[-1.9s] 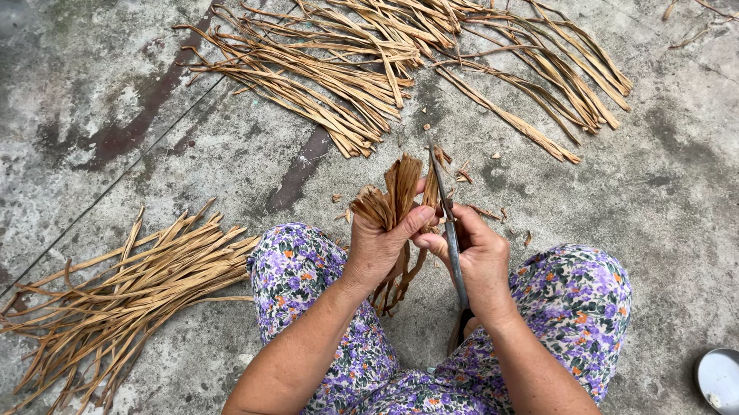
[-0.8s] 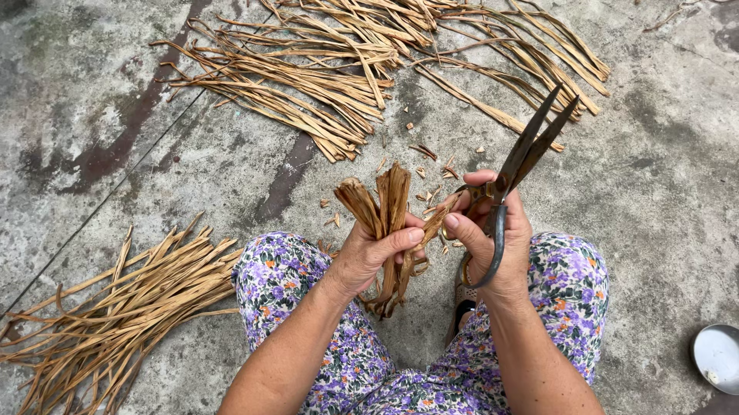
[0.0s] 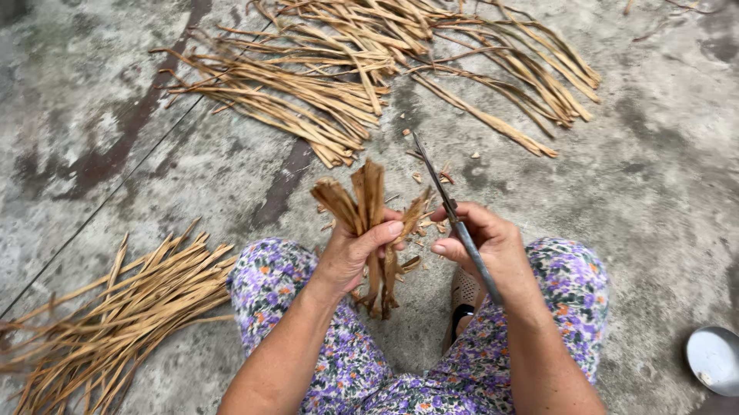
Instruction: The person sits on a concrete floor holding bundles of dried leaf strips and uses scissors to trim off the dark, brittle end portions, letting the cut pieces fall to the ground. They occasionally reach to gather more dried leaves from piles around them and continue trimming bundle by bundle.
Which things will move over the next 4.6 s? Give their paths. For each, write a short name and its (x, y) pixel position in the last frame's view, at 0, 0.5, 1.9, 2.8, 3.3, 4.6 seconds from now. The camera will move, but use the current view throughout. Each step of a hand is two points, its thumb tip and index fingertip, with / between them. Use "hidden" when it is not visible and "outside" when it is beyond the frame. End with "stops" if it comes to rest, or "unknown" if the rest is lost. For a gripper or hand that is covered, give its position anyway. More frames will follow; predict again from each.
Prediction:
large metal scissors: (451, 211) (402, 138) (275, 145) (214, 151) (171, 99) (238, 141)
bundle of dried leaf strips: (373, 235) (339, 192) (246, 183) (179, 179) (130, 137) (202, 169)
left hand: (393, 222)/(398, 214) (360, 185)/(366, 179) (260, 179)/(273, 184) (203, 174)/(204, 170) (165, 137)/(170, 128) (223, 160)/(227, 155)
right hand: (432, 244)/(437, 216) (374, 161)/(386, 133) (254, 161)/(265, 140) (195, 164)/(205, 145) (145, 117)/(162, 91) (221, 157)/(229, 129)

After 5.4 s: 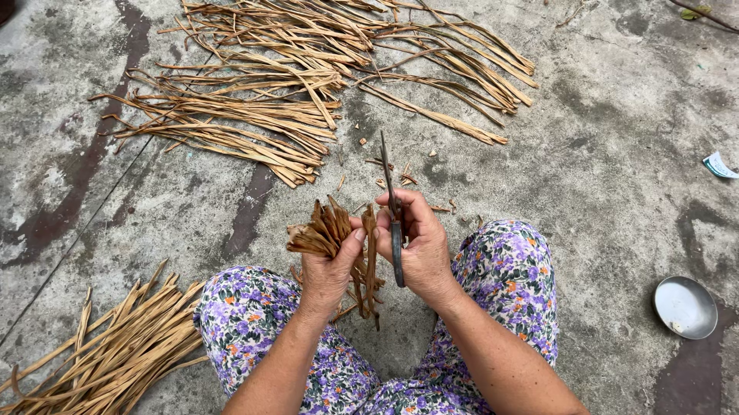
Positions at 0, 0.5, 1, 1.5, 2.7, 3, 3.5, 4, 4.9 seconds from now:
large metal scissors: (394, 209) (405, 204) (358, 211) (348, 219) (374, 218) (398, 201) (422, 198) (424, 195) (481, 175)
bundle of dried leaf strips: (342, 249) (352, 248) (309, 228) (298, 232) (319, 231) (339, 233) (365, 228) (396, 229) (407, 226)
left hand: (359, 233)/(359, 224) (373, 237)/(369, 227) (321, 210)/(321, 202) (319, 213)/(318, 205) (339, 217)/(339, 210) (359, 220)/(363, 212) (384, 213)/(391, 200) (415, 223)/(415, 215) (410, 211)/(414, 212)
right hand: (372, 233)/(379, 200) (376, 225)/(390, 191) (336, 255)/(356, 196) (328, 261)/(347, 213) (350, 244)/(362, 219) (372, 227)/(379, 200) (390, 216)/(403, 189) (405, 211)/(416, 183) (456, 206)/(457, 177)

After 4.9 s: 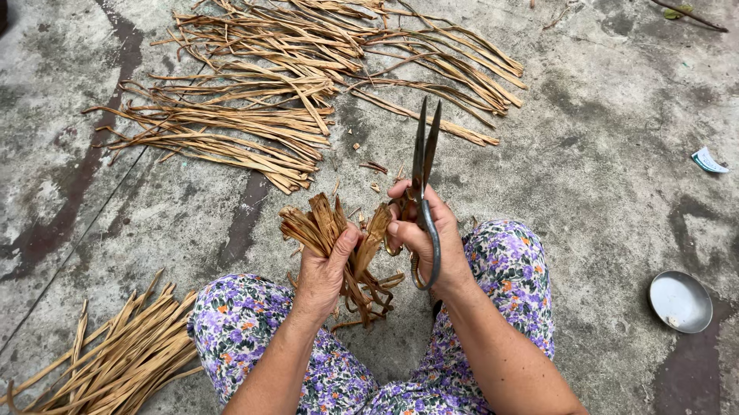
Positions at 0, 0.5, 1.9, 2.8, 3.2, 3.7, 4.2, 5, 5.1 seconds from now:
large metal scissors: (418, 191) (405, 187) (369, 197) (390, 215) (392, 204) (409, 204) (327, 231) (336, 226) (339, 220)
bundle of dried leaf strips: (342, 251) (337, 246) (302, 242) (342, 247) (332, 247) (353, 253) (281, 246) stops
left hand: (349, 233)/(357, 232) (356, 239)/(354, 231) (332, 230)/(331, 219) (361, 234)/(359, 228) (347, 233)/(344, 228) (377, 244)/(374, 234) (294, 230)/(295, 220) (298, 235)/(299, 226) (303, 235)/(304, 225)
right hand: (391, 228)/(392, 194) (376, 217)/(383, 185) (337, 219)/(347, 187) (376, 235)/(377, 203) (357, 238)/(372, 199) (378, 226)/(389, 196) (306, 272)/(330, 217) (310, 261)/(319, 226) (315, 255)/(323, 220)

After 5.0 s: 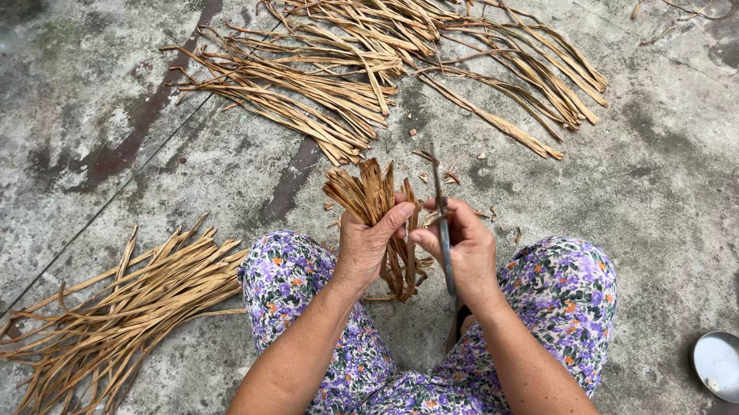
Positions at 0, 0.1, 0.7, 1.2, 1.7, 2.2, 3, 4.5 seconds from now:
large metal scissors: (442, 210) (450, 204) (506, 219) (533, 198) (522, 199) (479, 210) (497, 211) (458, 218)
bundle of dried leaf strips: (382, 220) (385, 223) (430, 234) (453, 240) (432, 242) (401, 219) (410, 230) (408, 226)
left hand: (406, 210)/(405, 202) (410, 211)/(410, 202) (450, 223)/(456, 212) (465, 235)/(483, 226) (452, 235)/(450, 226) (422, 209)/(420, 201) (431, 220)/(430, 215) (426, 212)/(424, 206)
right hand: (410, 237)/(424, 206) (419, 232)/(432, 201) (464, 227)/(490, 196) (494, 221)/(508, 190) (486, 216)/(498, 191) (467, 247)/(474, 202) (471, 238)/(480, 213) (431, 245)/(450, 198)

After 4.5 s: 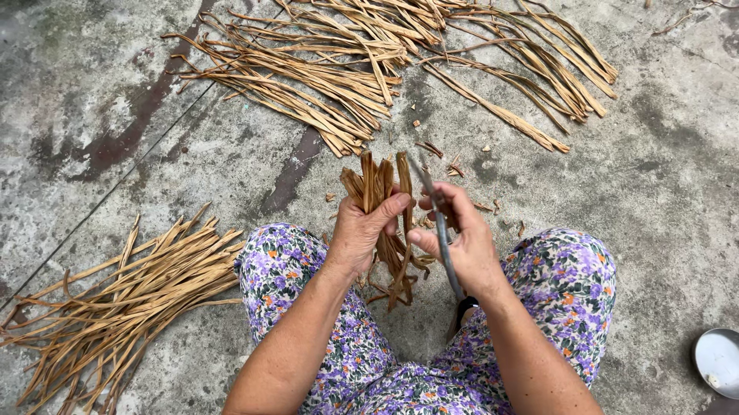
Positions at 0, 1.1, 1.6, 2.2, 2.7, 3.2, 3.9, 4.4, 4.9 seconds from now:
large metal scissors: (438, 207) (464, 200) (499, 176) (476, 187) (447, 195) (479, 173) (470, 177) (403, 193) (398, 189)
bundle of dried leaf strips: (385, 217) (393, 224) (421, 225) (407, 225) (405, 216) (413, 215) (399, 217) (365, 201) (363, 198)
left hand: (403, 201)/(402, 195) (408, 205)/(413, 205) (446, 232)/(448, 198) (427, 220)/(429, 214) (427, 217)/(422, 201) (416, 196)/(431, 195) (419, 208)/(423, 201) (376, 181)/(375, 173) (374, 178)/(377, 172)
right hand: (407, 237)/(431, 185) (424, 217)/(441, 190) (455, 197)/(470, 168) (443, 208)/(457, 177) (412, 216)/(431, 182) (445, 194)/(456, 166) (433, 196)/(450, 169) (376, 226)/(404, 182) (373, 223)/(398, 189)

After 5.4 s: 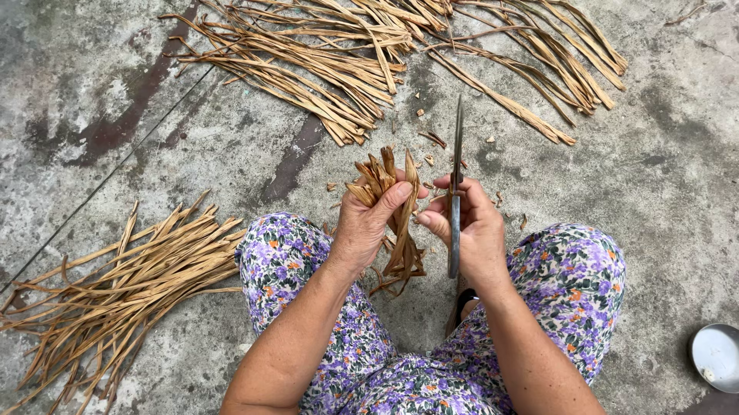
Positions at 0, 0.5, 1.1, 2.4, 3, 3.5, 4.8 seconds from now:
large metal scissors: (455, 187) (467, 200) (467, 204) (533, 215) (434, 282) (384, 292) (509, 214)
bundle of dried leaf strips: (390, 210) (399, 211) (405, 211) (506, 225) (402, 233) (351, 176) (318, 84)
left hand: (404, 189)/(408, 180) (417, 193)/(421, 178) (430, 199)/(434, 190) (420, 205)/(432, 217) (397, 176)/(411, 168) (337, 82)/(350, 84) (328, 109)/(343, 111)
right hand: (419, 216)/(436, 187) (446, 239)/(461, 190) (455, 247)/(469, 201) (482, 223)/(508, 179) (403, 311)/(419, 269) (382, 310)/(380, 275) (469, 264)/(500, 198)

